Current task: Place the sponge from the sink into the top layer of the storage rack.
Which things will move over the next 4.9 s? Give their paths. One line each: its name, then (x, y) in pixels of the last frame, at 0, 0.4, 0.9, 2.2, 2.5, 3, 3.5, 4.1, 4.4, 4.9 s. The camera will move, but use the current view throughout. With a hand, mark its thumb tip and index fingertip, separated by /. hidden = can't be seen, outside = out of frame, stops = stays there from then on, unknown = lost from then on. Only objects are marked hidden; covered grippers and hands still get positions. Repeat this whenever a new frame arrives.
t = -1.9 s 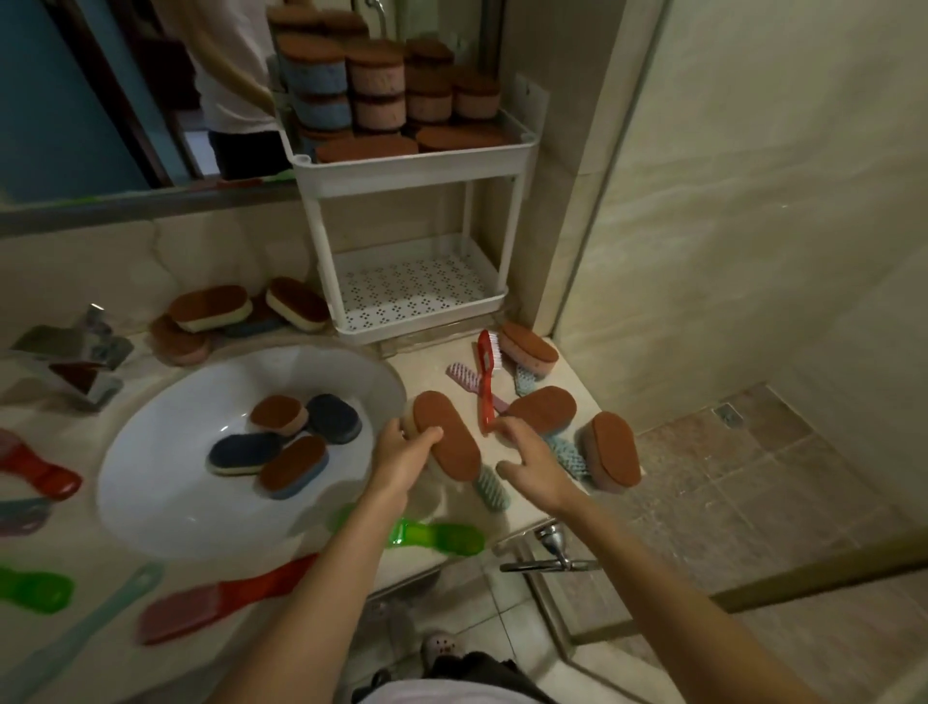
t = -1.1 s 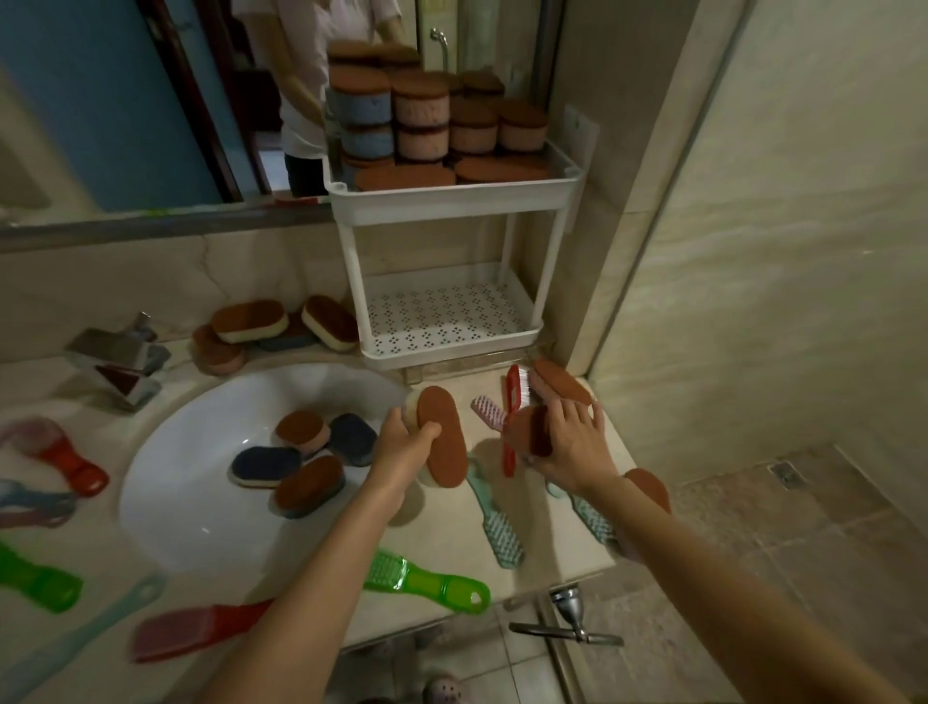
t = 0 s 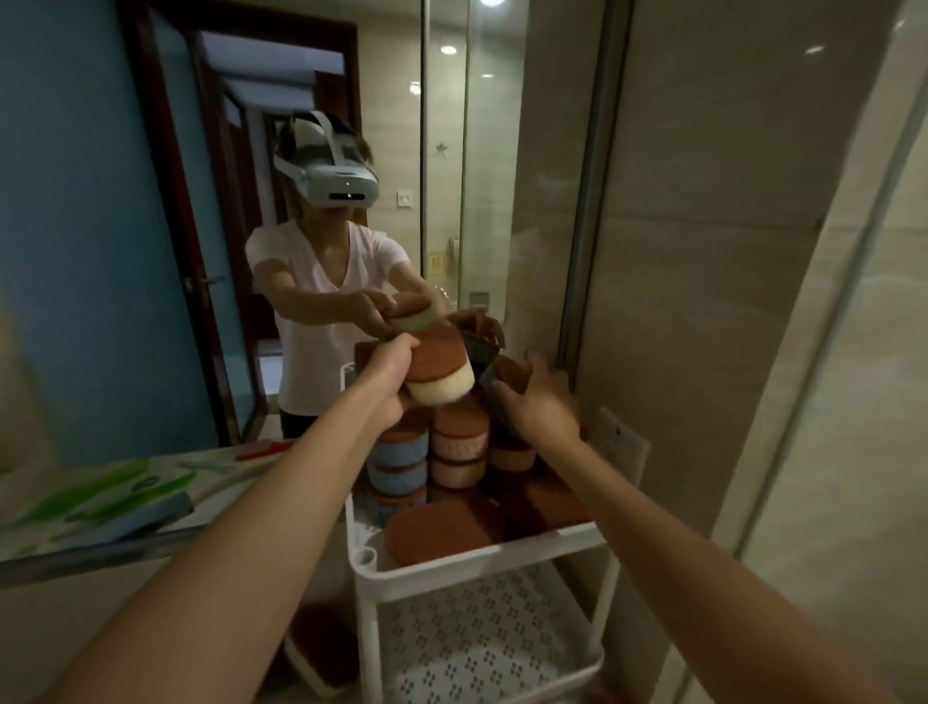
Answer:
yellow oval sponge with brown top: (438, 364) (434, 380) (443, 381) (551, 404) stops
blue oval sponge with brown top: (508, 389) (504, 403) (506, 413) stops
left hand: (420, 341)/(427, 344) (416, 357)/(427, 354) (429, 350)/(438, 350) (499, 406)/(477, 385) (502, 372)/(487, 372) (553, 699)/outside outside outside outside outside
right hand: (493, 378)/(527, 356) (490, 389)/(485, 377) (490, 386)/(484, 406) (534, 421)/(533, 385) (555, 413)/(543, 369) outside outside outside outside outside

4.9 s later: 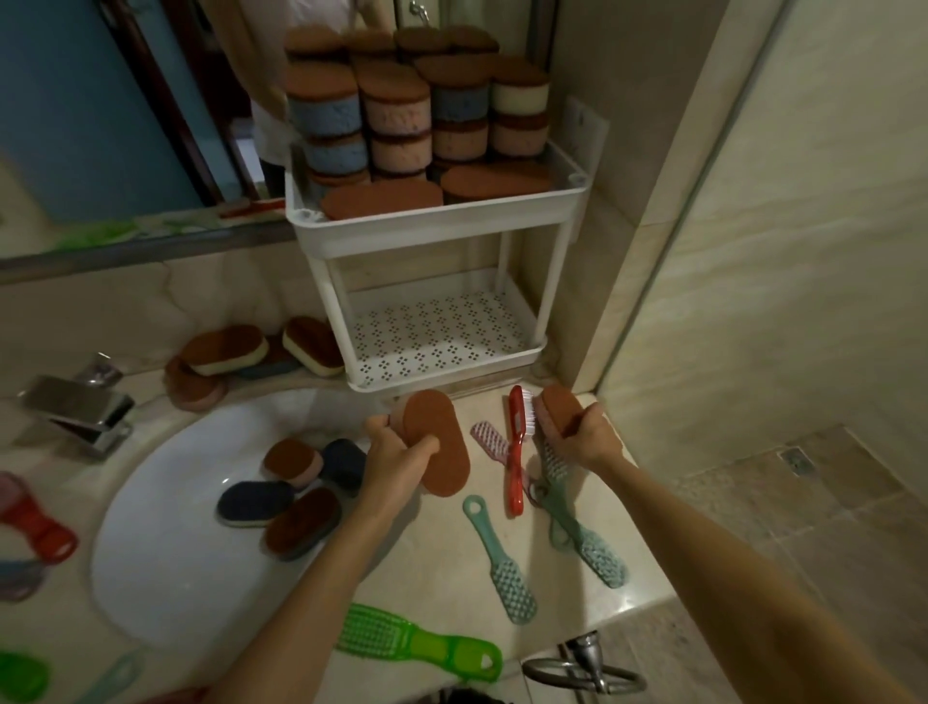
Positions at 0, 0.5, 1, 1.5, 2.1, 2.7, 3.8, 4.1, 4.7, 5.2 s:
pink oval sponge with brown top: (432, 441) (440, 351) outside (321, 29) (320, 55) (326, 65) (309, 51) stops
pink oval sponge with brown top: (561, 414) (540, 324) (450, 41) (401, 30) (386, 41) stops
left hand: (433, 439)/(403, 417) (442, 341)/(426, 306) outside outside/(279, 3) (286, 18)/(288, 41) (293, 34)/(313, 47) (173, 3)/(195, 4) (152, 369)/(172, 370) (215, 383)/(208, 352) (220, 358)/(222, 323)
right hand: (540, 422)/(581, 416) (535, 362)/(561, 317) (436, 58)/outside (381, 25)/outside (369, 34)/outside (362, 61)/(367, 24) (252, 135)/(237, 74) (236, 428)/(225, 405) (267, 364)/(292, 322) (290, 360)/(330, 317)

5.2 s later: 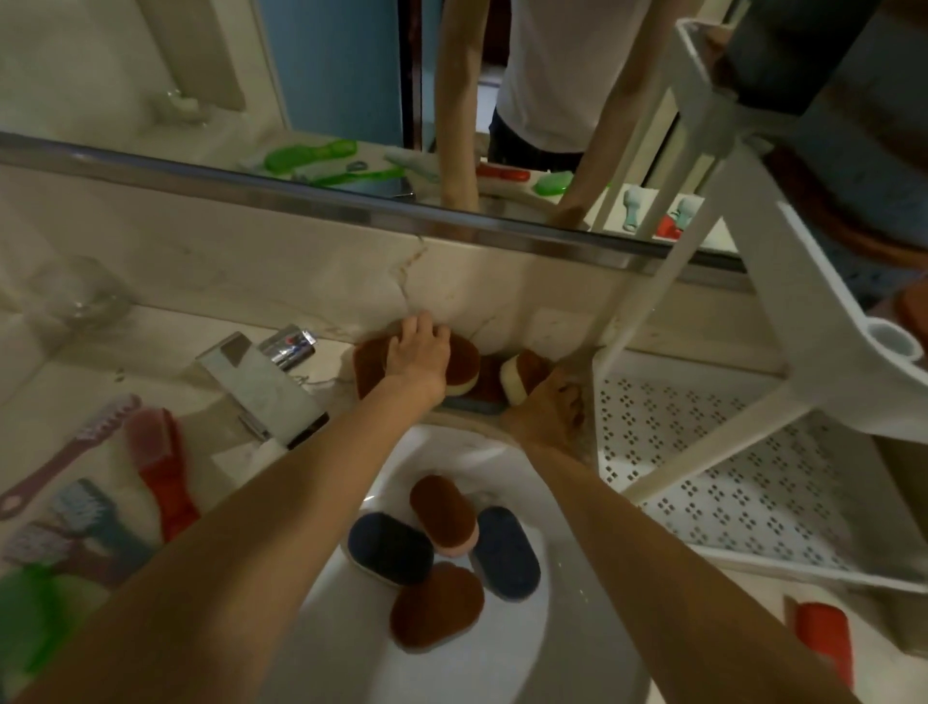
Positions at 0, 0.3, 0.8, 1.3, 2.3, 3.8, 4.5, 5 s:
yellow oval sponge with brown top: (442, 363) (443, 348) (493, 238) hidden outside outside outside outside
yellow oval sponge with brown top: (531, 380) (525, 379) (746, 369) hidden outside outside outside outside
left hand: (426, 375)/(440, 327) (438, 375)/(429, 303) (549, 331)/(416, 161) unknown
right hand: (502, 408)/(569, 369) (485, 412)/(566, 355) (622, 459)/(833, 238) outside outside outside outside outside

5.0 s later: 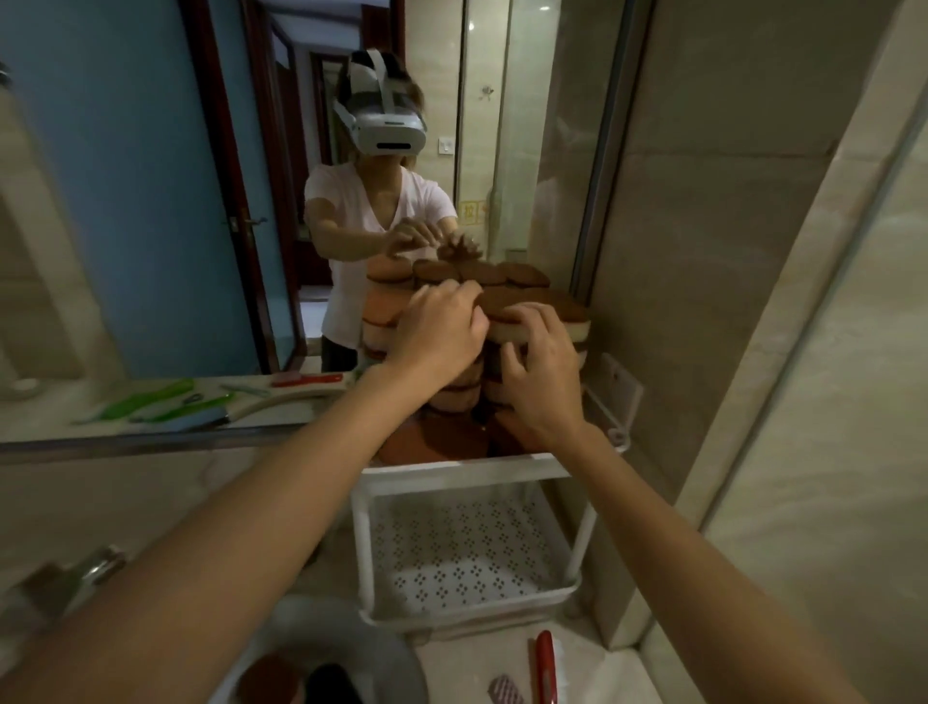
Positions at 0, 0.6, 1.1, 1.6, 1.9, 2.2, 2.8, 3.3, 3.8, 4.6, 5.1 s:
yellow oval sponge with dark and brown faces: hidden outside outside outside outside (235, 616) (443, 384) (446, 423) stops
blue oval sponge with brown top: hidden outside outside outside outside (330, 614) (538, 393) (530, 404) (529, 405) (534, 412) (532, 413)
left hand: (478, 295)/(478, 278) (167, 689)/(178, 690) outside outside outside (234, 680)/(205, 582) (417, 404)/(427, 341) (454, 463)/(432, 421) (443, 452)/(403, 382) (443, 446)/(409, 378) (443, 430)/(403, 373)
right hand: (511, 336)/(506, 310) (238, 703)/(234, 695) outside outside outside/(305, 653) (298, 672)/(346, 568) (522, 443)/(555, 365) (538, 426)/(531, 362) (539, 429)/(531, 369) (544, 428)/(532, 374) (533, 429)/(529, 372)

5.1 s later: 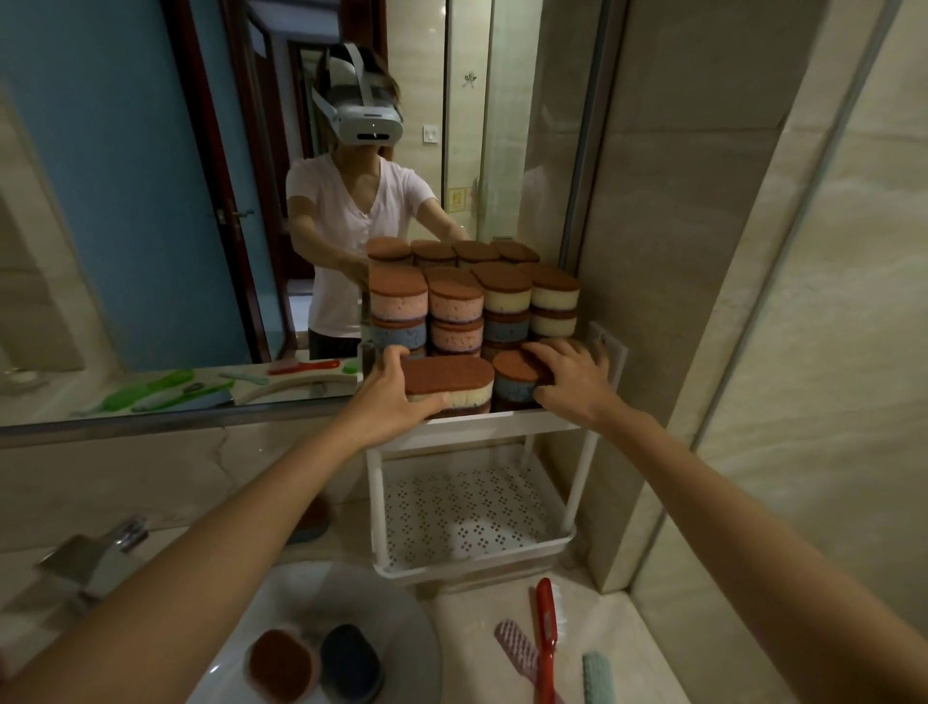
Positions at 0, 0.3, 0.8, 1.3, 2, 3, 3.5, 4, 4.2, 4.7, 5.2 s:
pink oval sponge with brown top: (281, 665) (281, 665) (281, 665) (281, 661) (275, 651) (404, 342) (453, 345) (437, 361) stops
blue oval sponge with dark and brown faces: (351, 662) (351, 662) (351, 662) (347, 654) (344, 643) (499, 357) (531, 340) (537, 350) (537, 346) (544, 334) (538, 346)
left hand: (448, 390)/(409, 343) (394, 354)/(376, 329) (236, 644)/(239, 632) outside/(287, 631) (277, 679)/(283, 616) (420, 376)/(396, 280) (476, 367)/(464, 304) (432, 401)/(389, 319) (437, 389)/(399, 333) (440, 375)/(413, 326) (437, 379)/(415, 333)
right hand: (529, 388)/(524, 338) (484, 415)/(464, 374) (327, 668)/(327, 651) (335, 685)/(372, 646) (352, 672)/(365, 639) (499, 395)/(498, 319) (554, 357)/(535, 308) (540, 376)/(537, 318) (547, 370)/(535, 307) (556, 369)/(538, 299) (549, 371)/(521, 315)

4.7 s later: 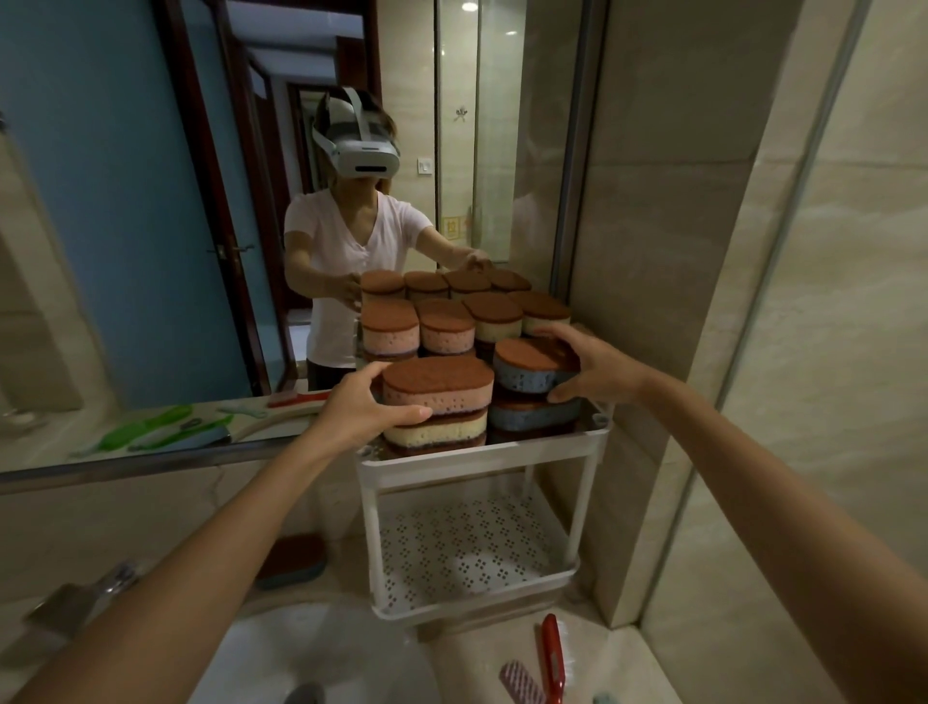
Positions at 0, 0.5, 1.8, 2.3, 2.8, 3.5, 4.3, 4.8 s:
pink oval sponge with brown top: hidden hidden hidden (208, 585) (233, 582) (218, 508) (440, 335) (440, 362)
blue oval sponge with brown top: (291, 560) (291, 560) (291, 560) (283, 559) (293, 563) (300, 511) (541, 335) (532, 343)
left hand: (432, 409)/(404, 360) (428, 414)/(406, 367) (218, 543)/(221, 535) (232, 594)/(204, 585) (244, 586)/(193, 563) (222, 533)/(159, 487) (435, 342)/(430, 280) (429, 363)/(433, 299)
right hand: (549, 398)/(528, 329) (541, 400)/(512, 346) (257, 618)/(267, 606) (278, 582)/(278, 541) (278, 583)/(297, 534) (275, 555)/(306, 476) (555, 357)/(539, 305) (545, 352)/(514, 312)

